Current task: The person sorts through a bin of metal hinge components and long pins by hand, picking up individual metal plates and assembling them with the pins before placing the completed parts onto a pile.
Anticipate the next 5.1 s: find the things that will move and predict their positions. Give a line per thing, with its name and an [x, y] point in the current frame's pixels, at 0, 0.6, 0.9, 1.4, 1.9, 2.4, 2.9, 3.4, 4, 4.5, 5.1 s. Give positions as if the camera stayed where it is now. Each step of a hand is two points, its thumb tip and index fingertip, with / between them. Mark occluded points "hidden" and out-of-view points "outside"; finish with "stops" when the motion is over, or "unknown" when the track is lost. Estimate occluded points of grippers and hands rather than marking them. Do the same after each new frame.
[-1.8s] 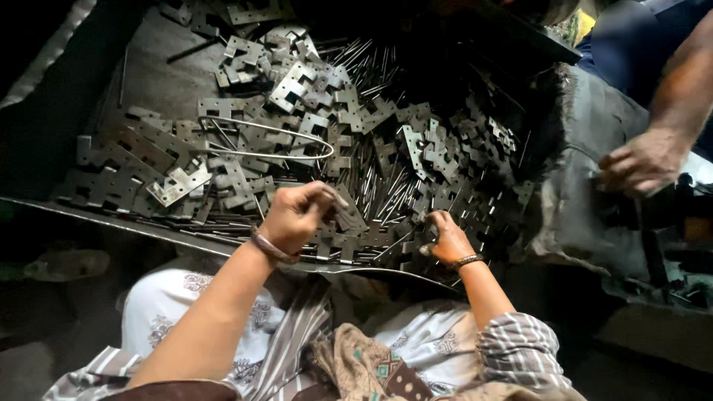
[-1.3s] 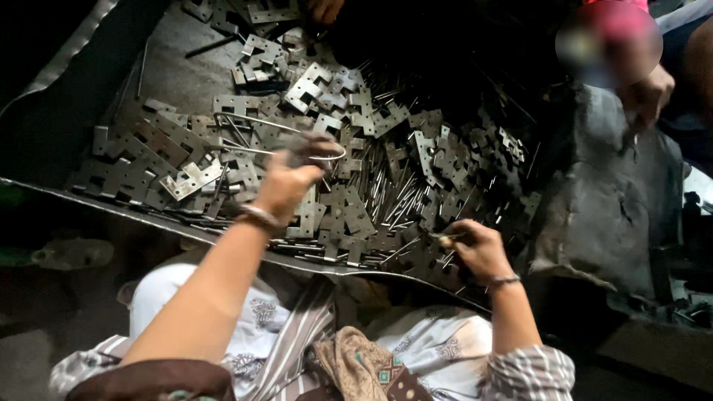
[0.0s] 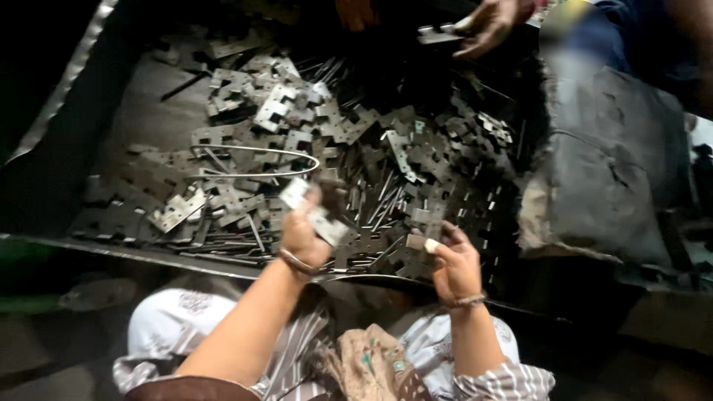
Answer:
notched steel hinge plate: [314, 213] [438, 223] [629, 155] [594, 183] [594, 183] hidden hidden hidden hidden hidden hidden
dark hinge plate: [427, 227] [439, 231] [627, 155] [602, 180] hidden hidden hidden hidden hidden hidden hidden
notched steel hinge plate: hidden hidden hidden [269, 193] [295, 203] [289, 183] [378, 229] [573, 178] [597, 188] stops
dark hinge plate: hidden hidden hidden hidden [342, 220] [443, 230] [378, 235] [556, 184] [603, 186] stops
notched steel hinge plate: hidden hidden hidden hidden hidden hidden hidden hidden [299, 204] [220, 165] [274, 180]
dark hinge plate: hidden hidden hidden hidden hidden hidden hidden hidden [336, 215] [322, 207] [347, 215]
left hand: [314, 191]/[322, 188] [321, 226]/[303, 211] [300, 232]/[297, 203] [240, 160]/[263, 157] [303, 205]/[281, 201] [297, 194]/[287, 186] [360, 206]/[377, 205] [306, 245]/[301, 217] [293, 204]/[295, 198] [250, 182]/[255, 156] [280, 185]/[282, 184]
right hand: [431, 244]/[434, 220] [449, 238]/[447, 212] [596, 197]/[620, 165] [375, 219]/[363, 187] [345, 230]/[334, 210] [451, 228]/[449, 224] [390, 247]/[390, 223] [559, 207]/[569, 184] [397, 215]/[387, 194] [324, 244]/[317, 208] [360, 229]/[362, 218]

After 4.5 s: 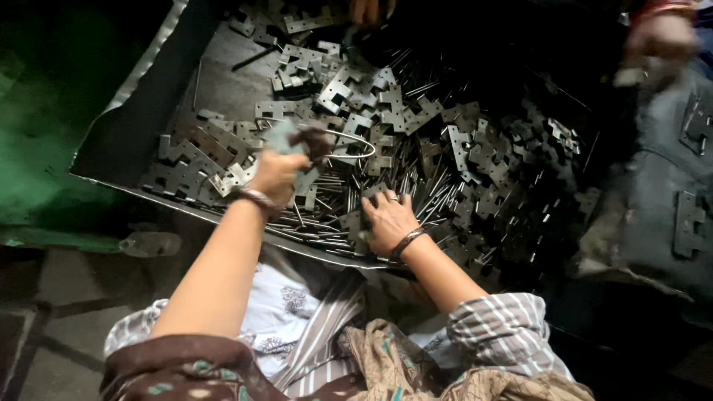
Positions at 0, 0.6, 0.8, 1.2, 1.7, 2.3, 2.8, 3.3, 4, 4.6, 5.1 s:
notched steel hinge plate: [290, 143] [331, 165] [339, 191] [408, 268] [467, 227] [695, 232] [695, 232] [695, 232] hidden hidden hidden
dark hinge plate: [372, 198] [395, 211] [451, 217] [413, 265] [468, 229] [698, 235] [698, 235] [698, 235] hidden hidden hidden
notched steel hinge plate: hidden hidden hidden hidden hidden hidden [398, 167] [361, 194] [353, 195] [446, 230] outside
dark hinge plate: hidden hidden hidden hidden hidden hidden [458, 246] [471, 268] [484, 243] [451, 235] outside
left hand: [311, 163]/[318, 139] [334, 171]/[335, 170] [346, 169]/[357, 165] [399, 217]/[434, 232] [370, 225]/[359, 218] [347, 211]/[347, 196] [368, 183]/[369, 147] [363, 200]/[364, 180] [347, 213]/[344, 194] [422, 219]/[426, 211] [391, 217]/[381, 196]
right hand: [368, 235]/[367, 199] [405, 227]/[408, 217] [461, 236]/[461, 216] [447, 276]/[431, 261] [479, 240]/[484, 213] [550, 231]/[557, 213] [451, 266]/[455, 240] [472, 256]/[473, 247] [483, 263]/[485, 241] [445, 265]/[452, 232] [696, 246]/outside

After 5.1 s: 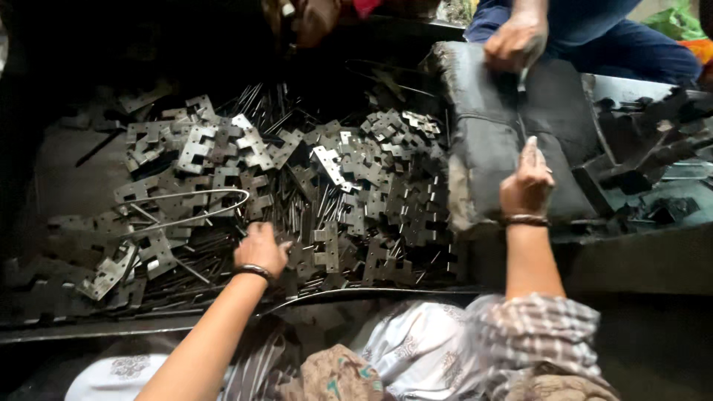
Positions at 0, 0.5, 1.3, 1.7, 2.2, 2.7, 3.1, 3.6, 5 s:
notched steel hinge plate: [525, 136] [504, 153] hidden hidden hidden hidden hidden hidden hidden
dark hinge plate: [525, 136] [507, 155] hidden hidden hidden hidden hidden hidden hidden
notched steel hinge plate: hidden [199, 230] [255, 232] [305, 241] [515, 134] [513, 159] [513, 159] [513, 159] hidden
greenish hinge plate: hidden hidden [391, 206] [309, 239] [515, 134] [515, 161] [515, 161] [515, 161] hidden
notched steel hinge plate: hidden hidden hidden hidden hidden [248, 211] [267, 210] hidden hidden
dark hinge plate: hidden hidden hidden hidden hidden [340, 238] [347, 246] [361, 244] [359, 230]
left hand: [287, 245]/[270, 229] [165, 209]/[189, 201] [268, 207]/[276, 208] [309, 229]/[326, 230] [176, 264]/[153, 238] [244, 225]/[236, 198] [278, 216]/[274, 207] [268, 214]/[263, 216] [283, 214]/[277, 208]
right hand: [521, 167]/[531, 136] [331, 256]/[313, 211] [397, 205]/[398, 193] [335, 256]/[326, 226] [521, 159]/[533, 128] [347, 266]/[336, 247] [369, 254]/[366, 242] [380, 241]/[380, 233] [371, 242]/[368, 224]

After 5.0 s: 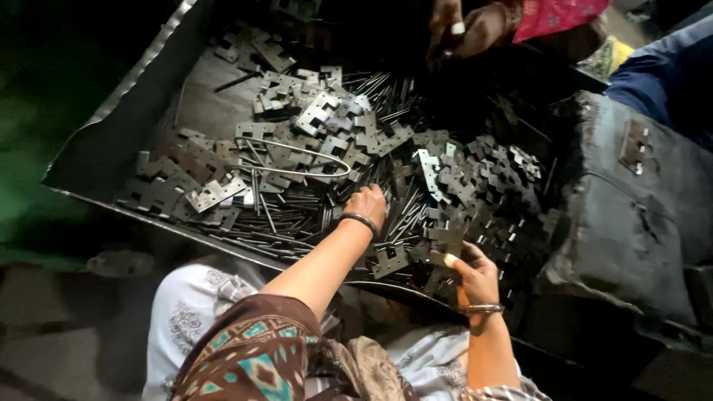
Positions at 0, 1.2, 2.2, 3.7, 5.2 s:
notched steel hinge plate: hidden [445, 255] [645, 237] hidden hidden
dark hinge plate: [448, 243] [444, 262] [646, 240] hidden hidden
notched steel hinge plate: hidden hidden [386, 229] [395, 198] [646, 211]
left hand: [374, 199]/[370, 192] [303, 200]/[282, 194] [361, 225]/[365, 224] [390, 209]/[387, 195] [315, 196]/[313, 187]
right hand: [450, 258]/[453, 240] [458, 265]/[450, 234] [419, 269]/[395, 244] [459, 249]/[465, 223] [596, 230]/[609, 212]

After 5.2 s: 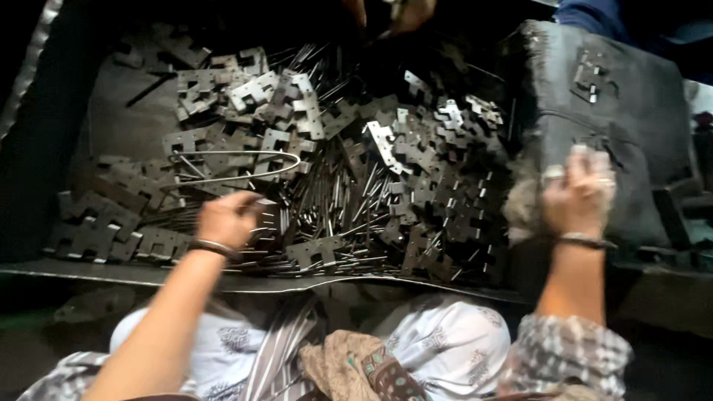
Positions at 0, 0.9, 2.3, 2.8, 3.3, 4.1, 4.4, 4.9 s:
notched steel hinge plate: [590, 150] [590, 176] hidden hidden hidden hidden hidden hidden
notched steel hinge plate: [256, 205] [363, 211] [393, 249] [543, 195] [591, 157] [591, 178] [591, 178] hidden
grey hinge plate: hidden [438, 211] [395, 252] [542, 198] [591, 157] [593, 179] [593, 179] hidden
notched steel hinge plate: hidden hidden hidden hidden [346, 220] [313, 209] [315, 196] [308, 213]
dark hinge plate: hidden hidden hidden hidden hidden [329, 253] [397, 229] [402, 225]
left hand: [256, 207]/[252, 197] [355, 219]/[350, 211] [272, 214]/[244, 202] [210, 228]/[201, 214] [343, 219]/[346, 214] [306, 215]/[305, 207] [306, 203]/[304, 197] [295, 187]/[308, 181]
right hand: [549, 178]/[558, 156] [457, 216]/[457, 204] [419, 241]/[402, 215] [525, 213]/[529, 190] [552, 180]/[563, 155] [348, 264]/[350, 250] [415, 236]/[413, 224] [403, 239]/[404, 213]

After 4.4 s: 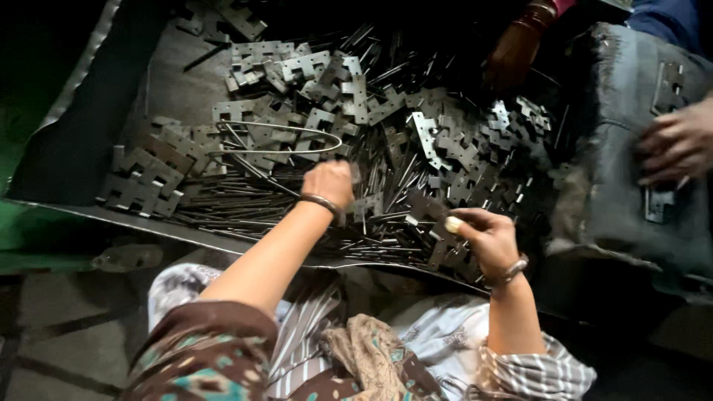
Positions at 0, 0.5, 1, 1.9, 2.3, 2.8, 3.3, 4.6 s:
notched steel hinge plate: [352, 175] [348, 191] [510, 222] [656, 200] [656, 200] hidden hidden hidden
dark hinge plate: [432, 221] [442, 217] [509, 225] [659, 203] [659, 203] hidden hidden hidden
notched steel hinge plate: hidden hidden hidden [330, 157] [382, 214] [382, 195] [424, 204] [670, 179]
dark hinge plate: hidden hidden hidden [481, 196] [471, 214] [473, 215] [437, 210] [670, 179]
left hand: [342, 181]/[341, 175] [339, 162]/[353, 158] [409, 223]/[393, 197] [337, 146]/[339, 121] [393, 216]/[392, 211] [400, 210]/[400, 190] [415, 213]/[407, 193] [340, 155]/[318, 126]
right hand: [450, 230]/[449, 218] [440, 231]/[445, 205] [530, 216]/[525, 194] [475, 215]/[486, 167] [488, 222]/[491, 210] [479, 232]/[483, 202] [438, 234]/[445, 204] [638, 205]/[663, 177]

